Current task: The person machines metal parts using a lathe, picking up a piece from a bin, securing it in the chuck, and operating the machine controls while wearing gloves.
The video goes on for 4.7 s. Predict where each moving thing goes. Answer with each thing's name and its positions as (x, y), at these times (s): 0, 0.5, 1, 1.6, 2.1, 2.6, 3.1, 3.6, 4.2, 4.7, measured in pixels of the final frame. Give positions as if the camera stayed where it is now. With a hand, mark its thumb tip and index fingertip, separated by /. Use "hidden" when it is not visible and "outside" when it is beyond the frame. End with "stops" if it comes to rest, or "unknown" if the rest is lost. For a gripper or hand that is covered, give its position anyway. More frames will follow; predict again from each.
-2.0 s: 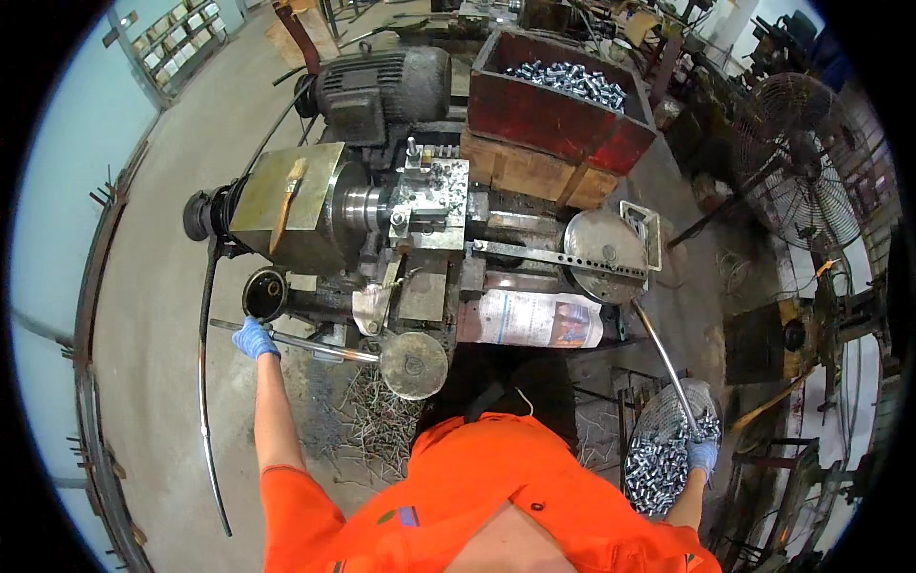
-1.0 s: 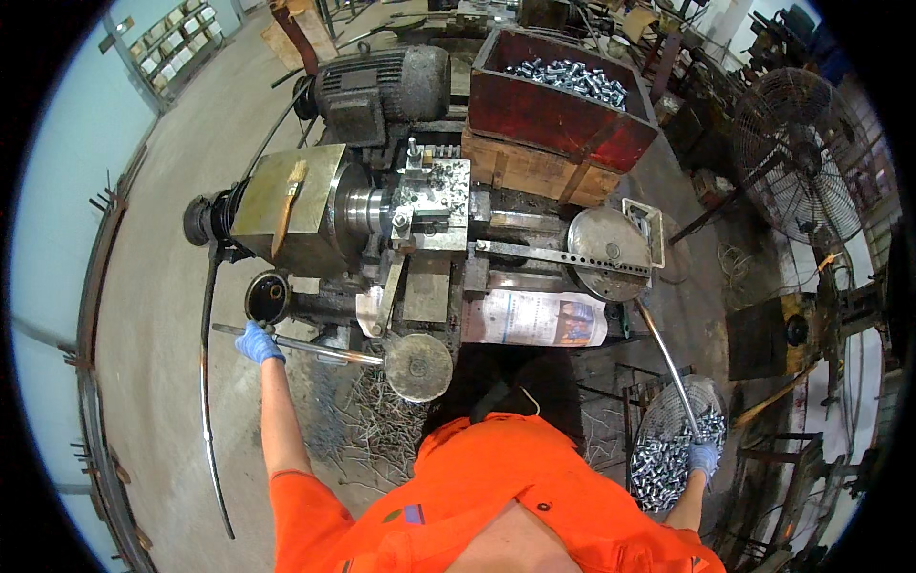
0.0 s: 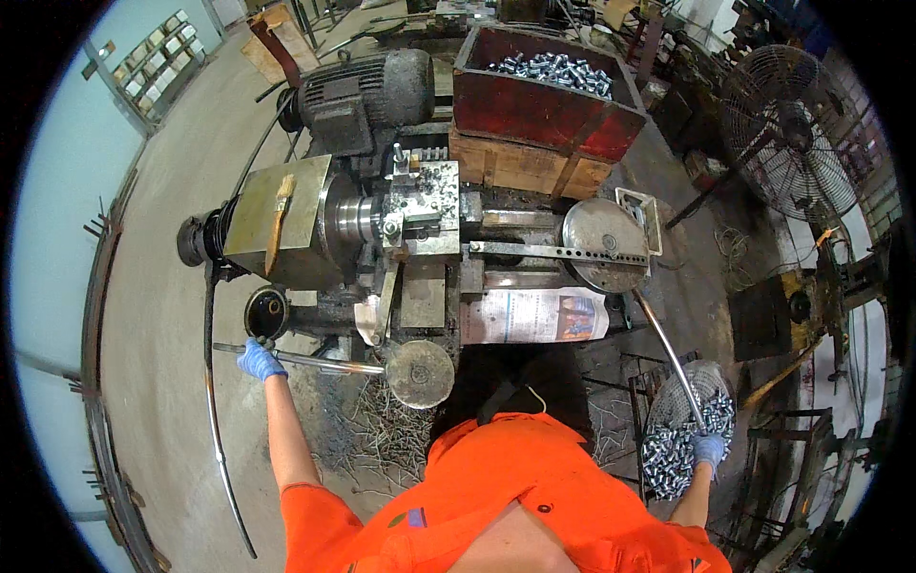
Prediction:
wooden-handled brush: (279, 219) (279, 219) (279, 219) (279, 219) (279, 219) (279, 219) (279, 219) (279, 219) (372, 232) (269, 224)
steel feed lever on disc: (671, 355) (673, 357) (688, 241) (692, 248) stops
long steel chuck lever: (212, 408) (212, 408) (212, 408) (212, 408) (212, 408) (233, 423) (240, 415) (221, 416) stops
left hand: (250, 336)/(255, 337) (248, 341)/(254, 343) (253, 335)/(262, 344) (336, 358)/(324, 365) (309, 376)/(302, 374) (233, 404)/(230, 416) (249, 400)/(235, 406) (239, 270)/(211, 256) (366, 252)/(362, 239) (261, 245)/(255, 233)
right hand: (700, 436)/(705, 442) (670, 371)/(691, 362) (674, 252)/(696, 233) (645, 333)/(654, 329) (545, 221)/(555, 210) (355, 253)/(372, 225) (357, 231)/(388, 216) (547, 143)/(557, 112) (645, 299)/(648, 291) (667, 312)/(676, 309)

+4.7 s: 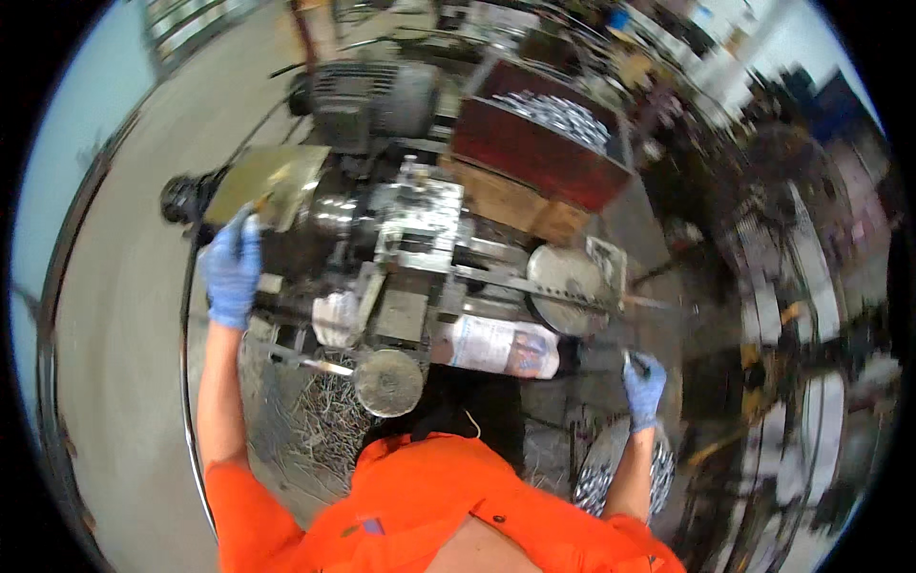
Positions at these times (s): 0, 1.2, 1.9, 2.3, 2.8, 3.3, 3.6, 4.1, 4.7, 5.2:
short steel cross-slide lever: (282, 354) (282, 354) (282, 354) (282, 354) (282, 354) (282, 354) (282, 354) (282, 354) (282, 354) (262, 348)
steel feed lever on disc: (661, 305) (661, 305) (661, 305) (661, 305) (661, 305) (661, 305) (661, 305) (661, 305) (649, 300) (649, 354)
long steel chuck lever: (183, 377) (190, 315) (182, 365) (188, 409) (185, 412) (156, 401) (141, 366) (158, 389) stops
small metal workpiece: hidden hidden (537, 264) (365, 218) (355, 218) (350, 216) (354, 214) (362, 220) (362, 220) hidden
left hand: (253, 222)/(249, 210) (192, 268)/(190, 257) (170, 349)/(164, 345) (181, 411)/(178, 407) (182, 415)/(179, 412) (159, 415)/(152, 408) (138, 396)/(132, 388) (293, 355)/(285, 354) (217, 345)/(211, 341) (214, 309)/(222, 323)
right hand: (624, 358)/(633, 356) (613, 443)/(621, 451) (526, 285)/(533, 262) (351, 252)/(372, 221) (327, 210)/(359, 205) (330, 213)/(358, 207) (331, 203)/(353, 207) (509, 209)/(517, 210) (641, 311)/(654, 291) (679, 398)/(690, 396)

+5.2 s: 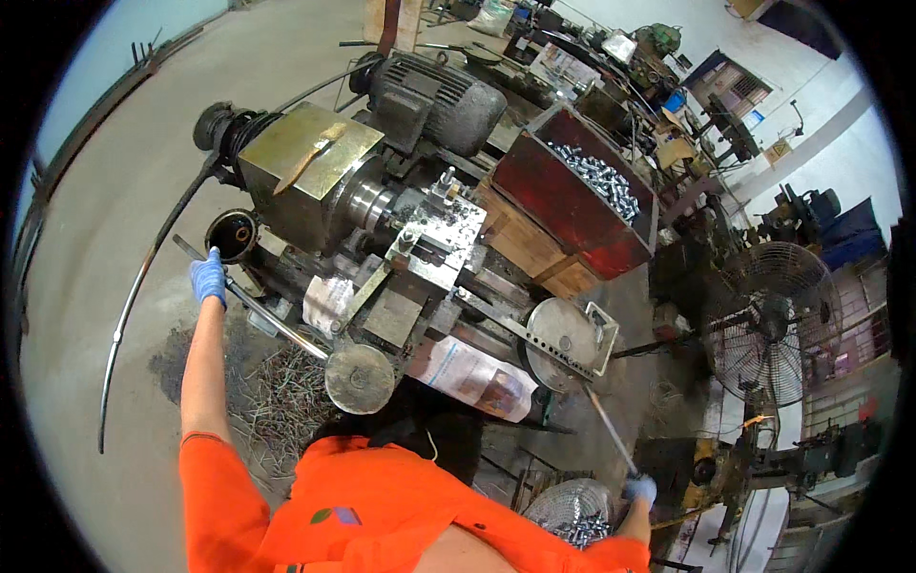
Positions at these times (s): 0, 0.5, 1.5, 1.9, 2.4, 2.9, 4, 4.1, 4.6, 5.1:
steel feed lever on disc: (611, 430) (592, 459) (589, 458) (587, 458) (585, 459) (583, 458) (578, 464) (576, 463) (573, 465) (610, 449)
right hand: (628, 478)/(638, 479) (594, 535)/(602, 540) (591, 533)/(597, 538) (585, 537)/(593, 542) (585, 536)/(590, 546) (582, 539)/(590, 546) (576, 544)/(581, 553) (576, 542)/(580, 552) (568, 535)/(578, 543) (608, 455)/(624, 451)

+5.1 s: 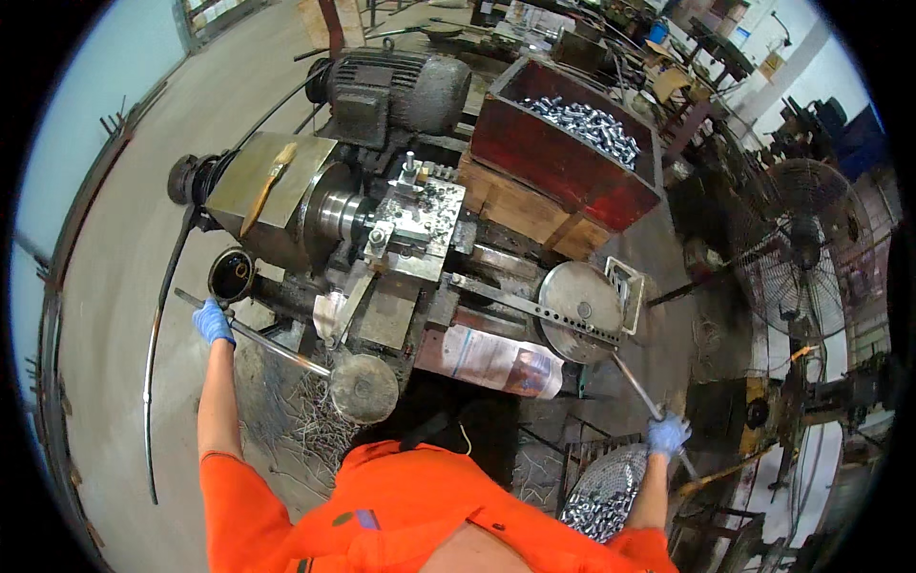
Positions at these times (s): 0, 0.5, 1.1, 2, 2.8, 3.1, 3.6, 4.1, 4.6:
steel feed lever on disc: (654, 411) (676, 335) stops
long steel chuck lever: (152, 355) (152, 355) (152, 355) (177, 373) (182, 331) (177, 314) hidden hidden hidden
small metal workpiece: hidden (378, 223) (378, 223) (400, 196) hidden hidden hidden hidden hidden
left hand: (211, 296)/(218, 302) (212, 312)/(222, 318) (288, 340)/(276, 336) (181, 356)/(180, 370) (193, 336)/(191, 336) (186, 323)/(187, 320) (205, 311)/(207, 326) (193, 314)/(195, 326) (186, 320)/(174, 320)
right hand: (654, 417)/(670, 410) (638, 351)/(665, 337) (608, 403)/(616, 403) (351, 234)/(376, 218) (495, 154)/(517, 140) (570, 237)/(587, 218) (636, 487)/(641, 499) (582, 484)/(593, 495) (617, 472)/(614, 469)

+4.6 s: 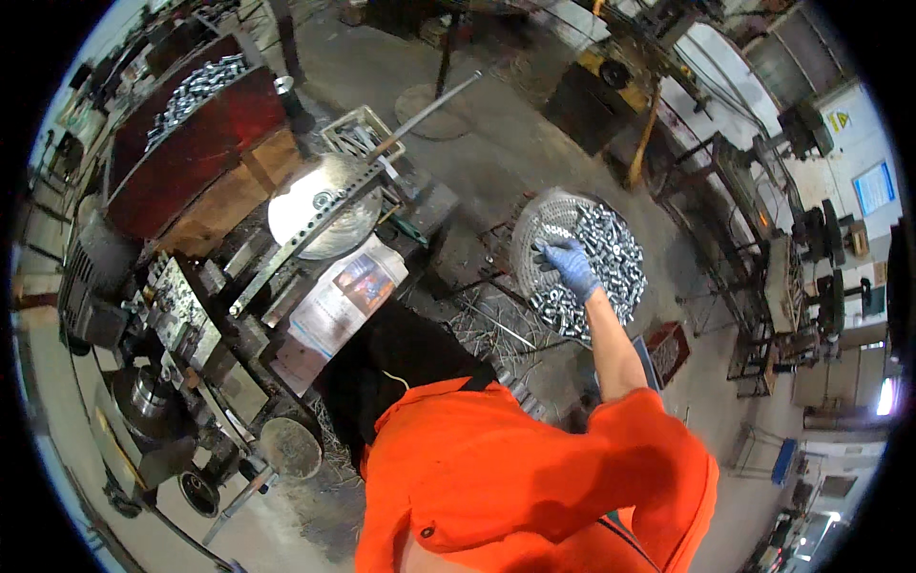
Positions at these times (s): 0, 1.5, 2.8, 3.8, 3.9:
wooden-handled brush: (120, 456) (120, 456) (120, 456) (173, 431) (163, 441)
long steel chuck lever: hidden (215, 570) outside stops
small metal workpiece: (544, 246) (160, 369) stops
left hand: (223, 553)/(224, 562) (207, 554)/(204, 554) (188, 554)/(173, 559) (181, 435)/(170, 428) (173, 454)/(162, 447)
right hand: (538, 248)/(535, 247) (183, 398)/(176, 366) (176, 405)/(173, 375) (404, 279)/(411, 267) (405, 274)/(412, 264)

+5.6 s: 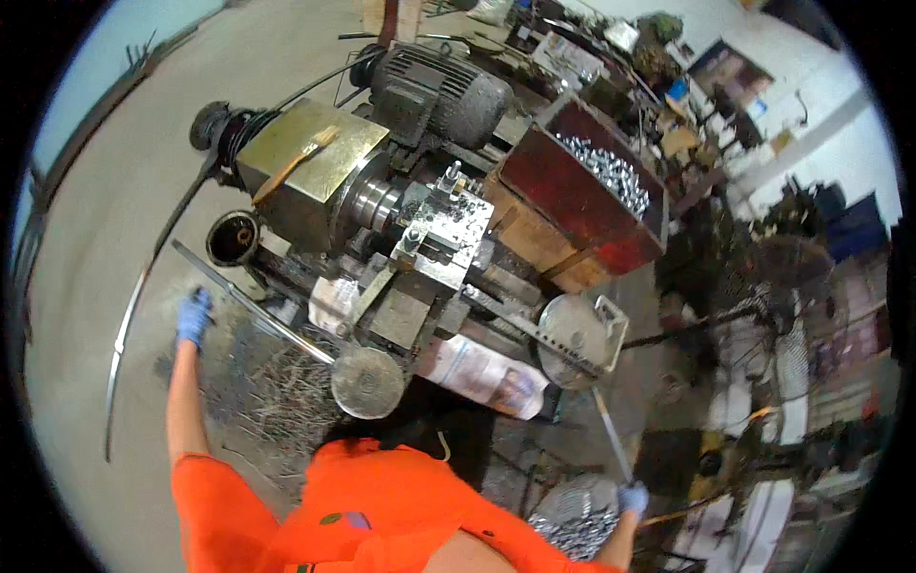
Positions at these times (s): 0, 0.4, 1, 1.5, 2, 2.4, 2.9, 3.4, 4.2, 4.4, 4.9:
steel feed lever on disc: (613, 437) (602, 450) (602, 451) (601, 452) (598, 452) (596, 453) (597, 452) (594, 453) (591, 454) (592, 455) (603, 441)
left hand: (203, 296)/(200, 293) (217, 253)/(219, 266) (216, 255)/(218, 267) (218, 254)/(218, 268) (217, 254)/(217, 269) (218, 254)/(218, 268) (217, 254)/(219, 266) (216, 254)/(218, 266) (213, 255)/(216, 266) stops
right hand: (623, 482)/(630, 485) (605, 518)/(614, 523) (603, 522)/(608, 526) (600, 522)/(608, 529) (597, 525)/(606, 531) (591, 526)/(604, 531) (594, 525)/(602, 533) (590, 527)/(605, 527) (587, 527)/(602, 528) (581, 527)/(593, 537) (602, 466)/(621, 462)

